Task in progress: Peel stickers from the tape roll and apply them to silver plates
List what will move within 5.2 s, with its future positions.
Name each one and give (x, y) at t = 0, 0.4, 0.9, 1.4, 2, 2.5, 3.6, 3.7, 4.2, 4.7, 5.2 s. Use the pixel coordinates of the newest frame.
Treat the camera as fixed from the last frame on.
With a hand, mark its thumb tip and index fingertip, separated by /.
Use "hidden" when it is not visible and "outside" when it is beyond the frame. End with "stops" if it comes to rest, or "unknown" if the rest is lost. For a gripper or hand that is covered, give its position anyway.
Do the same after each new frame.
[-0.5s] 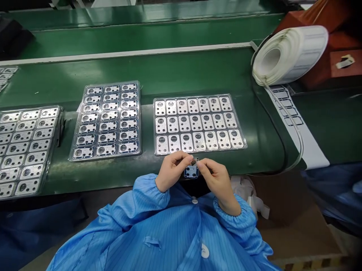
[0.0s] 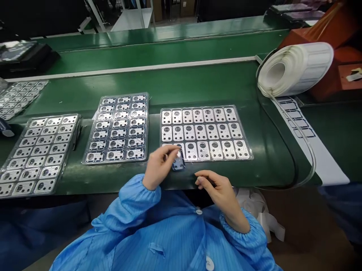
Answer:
silver plate with holes: (178, 160) (168, 152) stops
dark U-shaped sticker: hidden hidden hidden hidden (341, 203) (331, 190) (333, 194) (336, 198) (298, 189) (263, 180) (233, 176)
white backing strip of the sticker roll: (311, 142) (311, 142) (311, 142) (328, 150) (361, 166) (351, 153) (331, 153) (332, 153) (315, 147) (308, 145) (308, 145)
left hand: (177, 151)/(179, 150) (167, 143)/(168, 138) (214, 178)/(218, 179) (247, 205)/(247, 208) (334, 212)/(338, 188) (314, 188)/(320, 182) (323, 202)/(328, 181) (314, 204)/(335, 184) (302, 221)/(300, 188) (200, 161)/(199, 148) (178, 157)/(177, 140)
right hand: (199, 177)/(195, 177) (237, 184)/(231, 183) (342, 197)/(324, 192) unknown

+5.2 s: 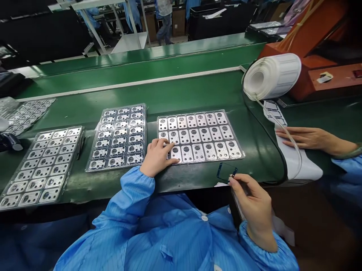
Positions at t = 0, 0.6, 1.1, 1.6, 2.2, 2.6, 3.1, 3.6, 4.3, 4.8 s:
dark U-shaped sticker: (227, 174) (224, 168) (212, 168) (204, 171) stops
left hand: (176, 160)/(174, 145) (197, 170)/(196, 160) (200, 163)/(200, 160) (202, 164)/(205, 162) (200, 165)/(205, 162) stops
right hand: (230, 181)/(231, 179) (224, 175)/(226, 174) (215, 174)/(214, 174) (208, 177)/(207, 178) stops

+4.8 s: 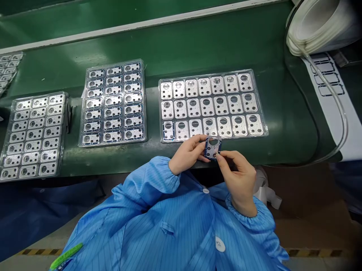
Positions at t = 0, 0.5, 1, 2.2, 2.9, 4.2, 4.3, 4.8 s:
dark U-shaped sticker: (213, 149) (213, 149) (213, 149) (213, 148) (223, 148) (214, 147) stops
left hand: (211, 143)/(213, 140) (212, 143)/(213, 141) (211, 143)/(214, 140) (211, 142)/(214, 139) (208, 139)/(214, 139) (202, 129)/(219, 138) (202, 129)/(219, 138) (216, 150)/(217, 138)
right hand: (219, 156)/(217, 157) (219, 156)/(217, 157) (219, 156)/(217, 157) (218, 156)/(217, 157) (224, 155)/(226, 154) (218, 155)/(218, 154) stops

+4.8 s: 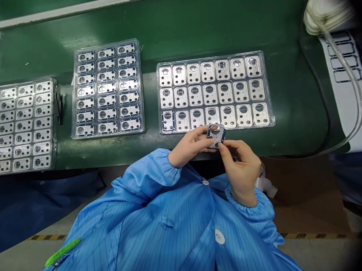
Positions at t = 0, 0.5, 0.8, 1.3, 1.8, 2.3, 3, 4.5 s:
dark U-shaped sticker: (216, 138) (215, 137) (215, 136) (214, 136) (212, 135) (210, 132) (214, 136) (215, 136)
left hand: (219, 141)/(220, 129) (217, 141)/(220, 129) (215, 139)/(219, 129) (216, 136)/(219, 130) (215, 134)/(217, 127) (218, 139)/(216, 127) (221, 139)/(218, 130) (222, 141)/(219, 131)
right hand: (221, 146)/(220, 146) (221, 145)/(219, 145) (221, 146)/(219, 144) (219, 145)/(217, 144) (227, 153)/(216, 141) (223, 155)/(214, 138) (225, 149)/(220, 145) (226, 147)/(222, 142)

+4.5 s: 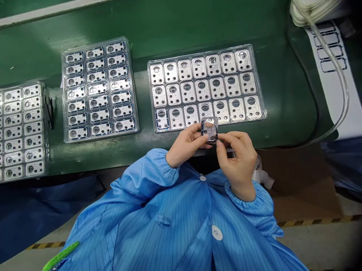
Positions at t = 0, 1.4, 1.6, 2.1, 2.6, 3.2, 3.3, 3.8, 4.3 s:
silver plate with holes: (209, 130) (211, 132) (211, 132) (212, 132) (211, 131) (213, 131) (213, 132) (214, 135) (217, 138)
dark U-shaped sticker: (209, 132) (211, 133) (211, 133) (212, 133) (211, 132) (213, 131) (213, 132) (214, 135) (217, 138)
left hand: (215, 136)/(213, 127) (216, 136)/(214, 127) (216, 138)/(214, 127) (219, 141)/(215, 128) (221, 141)/(212, 133) (222, 143)/(214, 134) (222, 144)/(214, 134) (223, 147)/(217, 136) (221, 139)/(218, 136)
right hand: (220, 141)/(216, 137) (222, 144)/(216, 138) (223, 144)/(216, 138) (223, 145)/(216, 138) (222, 145)/(213, 137) (230, 137)/(228, 126) (231, 135)/(224, 130) (225, 130)/(223, 138) (229, 130)/(226, 141)

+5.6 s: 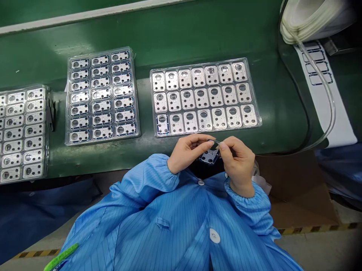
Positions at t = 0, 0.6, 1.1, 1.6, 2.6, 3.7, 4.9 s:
silver plate with holes: (211, 153) (218, 150) (191, 132) (176, 121) stops
dark U-shaped sticker: (211, 153) (218, 150) (191, 132) (176, 121) stops
white backing strip of the sticker roll: (326, 95) (326, 95) (326, 95) (326, 95) (331, 111) (345, 108) outside
dark U-shaped sticker: hidden hidden hidden hidden (327, 154) (342, 135) hidden
left hand: (216, 144)/(213, 144) (220, 152)/(212, 153) (190, 129)/(192, 121) (175, 119)/(172, 109) (298, 168)/(310, 155) (323, 135)/(333, 134) (227, 142)/(229, 128)
right hand: (221, 145)/(220, 154) (231, 143)/(227, 153) (227, 144)/(217, 149) (302, 152)/(282, 153) (341, 161)/(349, 148) outside/(357, 139) (329, 165)/(357, 163)

